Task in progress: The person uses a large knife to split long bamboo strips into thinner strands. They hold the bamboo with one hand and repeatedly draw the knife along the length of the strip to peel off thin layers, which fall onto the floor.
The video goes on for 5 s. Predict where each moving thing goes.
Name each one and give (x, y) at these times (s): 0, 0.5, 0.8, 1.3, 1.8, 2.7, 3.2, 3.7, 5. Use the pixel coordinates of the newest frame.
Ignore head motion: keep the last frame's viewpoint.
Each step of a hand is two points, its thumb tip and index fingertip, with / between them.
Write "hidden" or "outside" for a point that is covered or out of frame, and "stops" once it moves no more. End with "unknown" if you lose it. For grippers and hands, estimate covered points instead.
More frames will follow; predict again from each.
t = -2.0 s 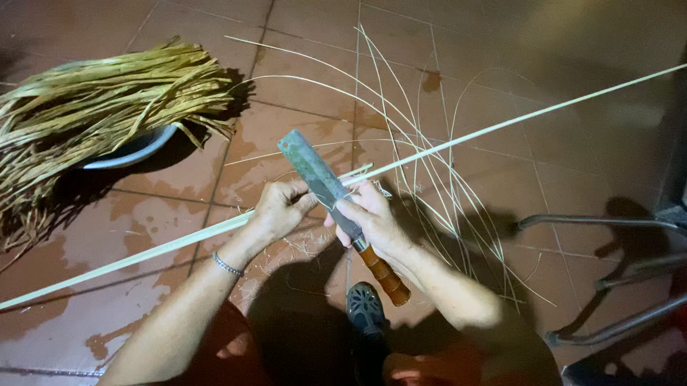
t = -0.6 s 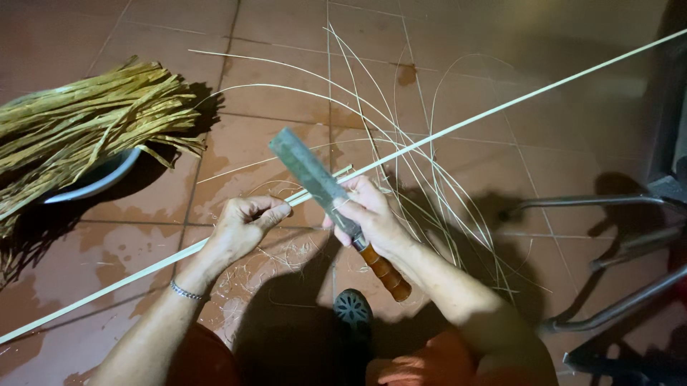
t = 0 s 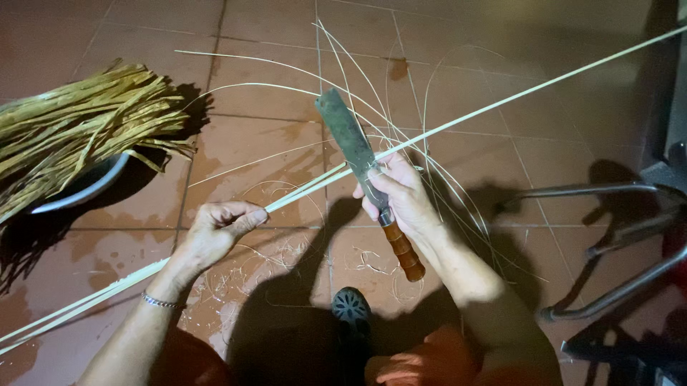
large knife with wooden handle: (370, 182) (397, 165) (414, 158) (458, 142) (350, 209) (325, 220) (332, 206) (386, 167) (303, 220)
long pale bamboo strip: (389, 152) (374, 158) (377, 156) (368, 161) (377, 167) (343, 172) (337, 173) (333, 167) (327, 169)
left hand: (259, 220)/(265, 218) (246, 220)/(253, 220) (241, 222)/(248, 222) (232, 222)/(235, 224) (279, 207)/(280, 207) (281, 213)/(288, 214) (286, 212)/(291, 209) (254, 214)/(257, 221) (272, 215)/(280, 229)
right hand: (374, 171)/(373, 166) (403, 153)/(401, 154) (419, 146)/(416, 145) (467, 129)/(461, 127) (348, 197)/(336, 176) (324, 208)/(315, 196) (334, 197)/(327, 184) (386, 150)/(378, 140) (302, 216)/(294, 198)

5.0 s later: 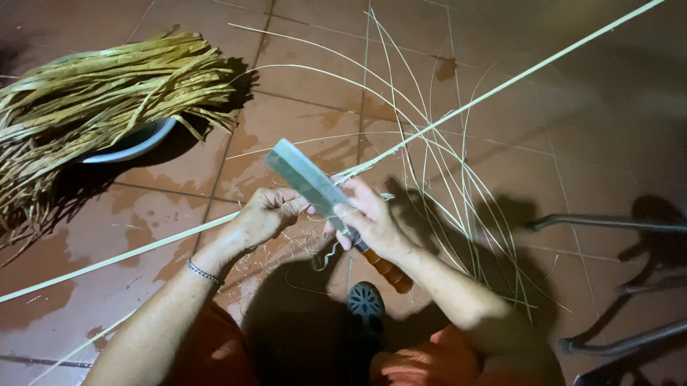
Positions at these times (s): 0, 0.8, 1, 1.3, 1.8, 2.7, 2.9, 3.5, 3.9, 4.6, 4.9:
large knife with wooden handle: (337, 211) (342, 210) (352, 200) (337, 212) (354, 194) (358, 193) (376, 181) (374, 184) (387, 186) (345, 202) (366, 190)
long pale bamboo strip: (367, 164) (365, 165) (371, 161) (370, 163) (377, 160) (376, 158) (387, 154) (383, 155) (362, 167) (358, 168) (344, 176)
left hand: (306, 202)/(312, 216) (302, 202)/(306, 217) (302, 206)/(306, 217) (301, 204)/(305, 216) (298, 207)/(301, 220) (287, 209)/(291, 223) (287, 209)/(289, 223) (279, 208)/(282, 222) (274, 209)/(276, 219) (297, 208)/(298, 210) (287, 208)/(289, 211)
right hand: (338, 207)/(331, 188) (344, 202)/(337, 175) (353, 195)/(345, 170) (340, 205)/(332, 180) (353, 189)/(344, 164) (365, 184)/(355, 169) (378, 173)/(367, 159) (379, 175)/(369, 160) (387, 170)/(380, 153) (347, 191)/(344, 185) (371, 176)/(368, 166)

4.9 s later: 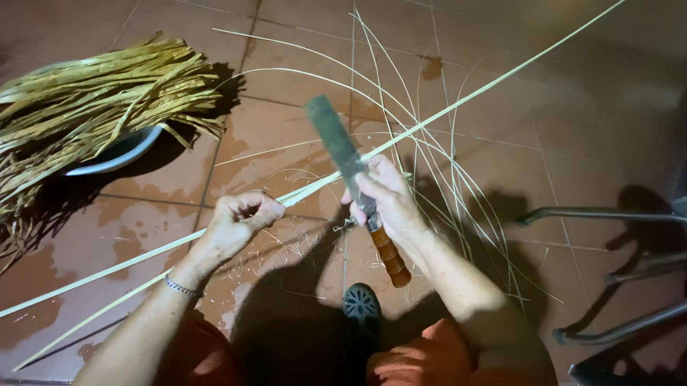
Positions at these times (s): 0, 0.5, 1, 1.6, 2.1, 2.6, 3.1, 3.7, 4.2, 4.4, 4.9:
large knife with wooden handle: (357, 190) (402, 169) (341, 205) (395, 166) (314, 226) (355, 184) (329, 205) (352, 188) (306, 225) (316, 217) (348, 190)
long pale bamboo strip: (335, 177) (346, 172) (336, 171) (326, 176) (346, 162) (329, 160) (346, 154) (354, 147) (362, 139) (366, 139) (368, 142)
left hand: (279, 211)/(282, 214) (261, 217)/(265, 221) (288, 205)/(288, 178) (230, 224)/(233, 226) (266, 214)/(273, 212) (256, 215)/(262, 214) (251, 211)/(266, 193) (240, 235)/(246, 241) (266, 233)/(265, 241) (266, 235)/(268, 234) (246, 244)/(249, 241)
right hand: (361, 175)/(359, 166) (407, 151)/(402, 148) (337, 190)/(326, 176) (393, 151)/(391, 154) (309, 213)/(295, 191) (355, 166)/(342, 148) (321, 185)/(308, 177) (344, 169)/(340, 167) (299, 210)/(294, 208) (313, 201)/(306, 196) (345, 169)/(339, 169)

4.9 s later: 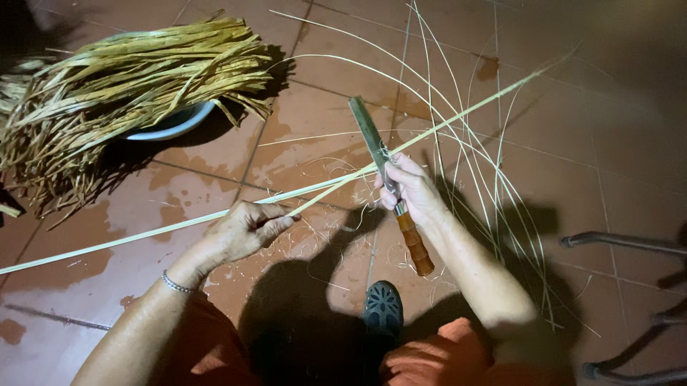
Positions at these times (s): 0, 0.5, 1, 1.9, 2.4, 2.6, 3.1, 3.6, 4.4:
large knife with wooden handle: (391, 184) (385, 196) (337, 236) (348, 229) (340, 230) (337, 227) (303, 202) (298, 191) (385, 173)
long pale bamboo strip: (419, 138) (417, 143) (440, 141) (447, 136) (445, 143) (438, 147) (416, 137) (412, 132) (439, 143)
left hand: (285, 225)/(288, 223) (275, 220)/(291, 226) (297, 220)/(303, 226) (297, 187)/(296, 197) (299, 181)/(305, 187) (301, 183)/(306, 188) (248, 155)/(254, 156) (240, 152)/(243, 155) (288, 158)/(298, 151)
right hand: (390, 163)/(384, 163) (384, 174)/(374, 168) (334, 223)/(324, 212) (344, 221)/(342, 202) (334, 218)/(336, 208) (344, 200)/(342, 199) (419, 249)/(423, 250) (383, 206)/(396, 184) (400, 213)/(404, 178)

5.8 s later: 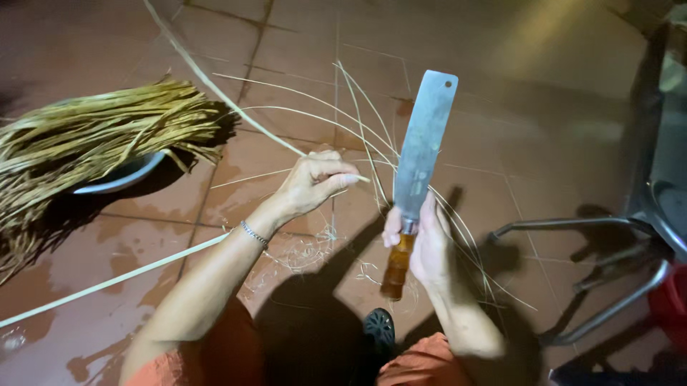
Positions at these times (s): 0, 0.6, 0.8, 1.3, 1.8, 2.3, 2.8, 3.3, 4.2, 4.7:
large knife with wooden handle: (415, 184) (402, 198) (412, 206) (415, 211) (417, 215) (412, 215) (410, 216) (404, 216) (411, 213) (417, 213)
long pale bamboo strip: (199, 73) (206, 87) (212, 87) (222, 88) (229, 85) (228, 90) (227, 96) (226, 96) (230, 101) (222, 106)
left hand: (354, 181)/(356, 176) (368, 189)/(369, 189) (374, 193)/(379, 193) (384, 198)/(390, 198) (385, 203)/(392, 204) (383, 205)/(389, 207) (380, 208)/(386, 211) (376, 212)/(383, 215) (375, 209)/(375, 207) (376, 207)/(371, 208)
right hand: (432, 198)/(404, 201) (425, 203)/(382, 183) (435, 210)/(392, 187) (437, 222)/(393, 197) (440, 229)/(393, 201) (435, 228)/(387, 204) (430, 225)/(382, 208) (425, 223)/(377, 211) (432, 226)/(387, 224) (436, 223)/(383, 208)

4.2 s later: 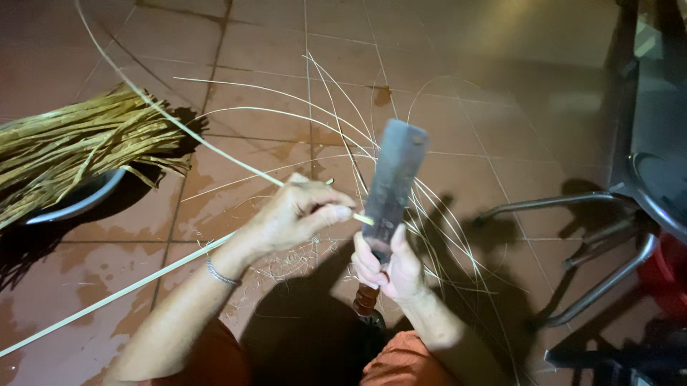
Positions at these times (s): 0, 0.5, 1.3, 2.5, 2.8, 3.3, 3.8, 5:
large knife with wooden handle: (385, 214) (392, 213) (385, 208) (387, 205) (406, 207) (401, 208) (385, 201) (428, 218)
long pale bamboo strip: (166, 114) (158, 121) (152, 136) (156, 138) (165, 137) (154, 143) (156, 137) (192, 177)
left hand: (347, 215)/(348, 211) (348, 212)/(344, 212) (352, 212)/(348, 213) (358, 221)/(356, 222) (348, 216)/(344, 218) (350, 220)/(349, 224) (365, 224)/(349, 196) (359, 207)/(352, 210)
right hand: (408, 227)/(362, 227) (413, 221)/(356, 211) (404, 213)/(353, 210) (407, 231)/(356, 232) (421, 238)/(354, 214) (416, 238)/(355, 219) (404, 229)/(360, 223) (447, 222)/(396, 208)

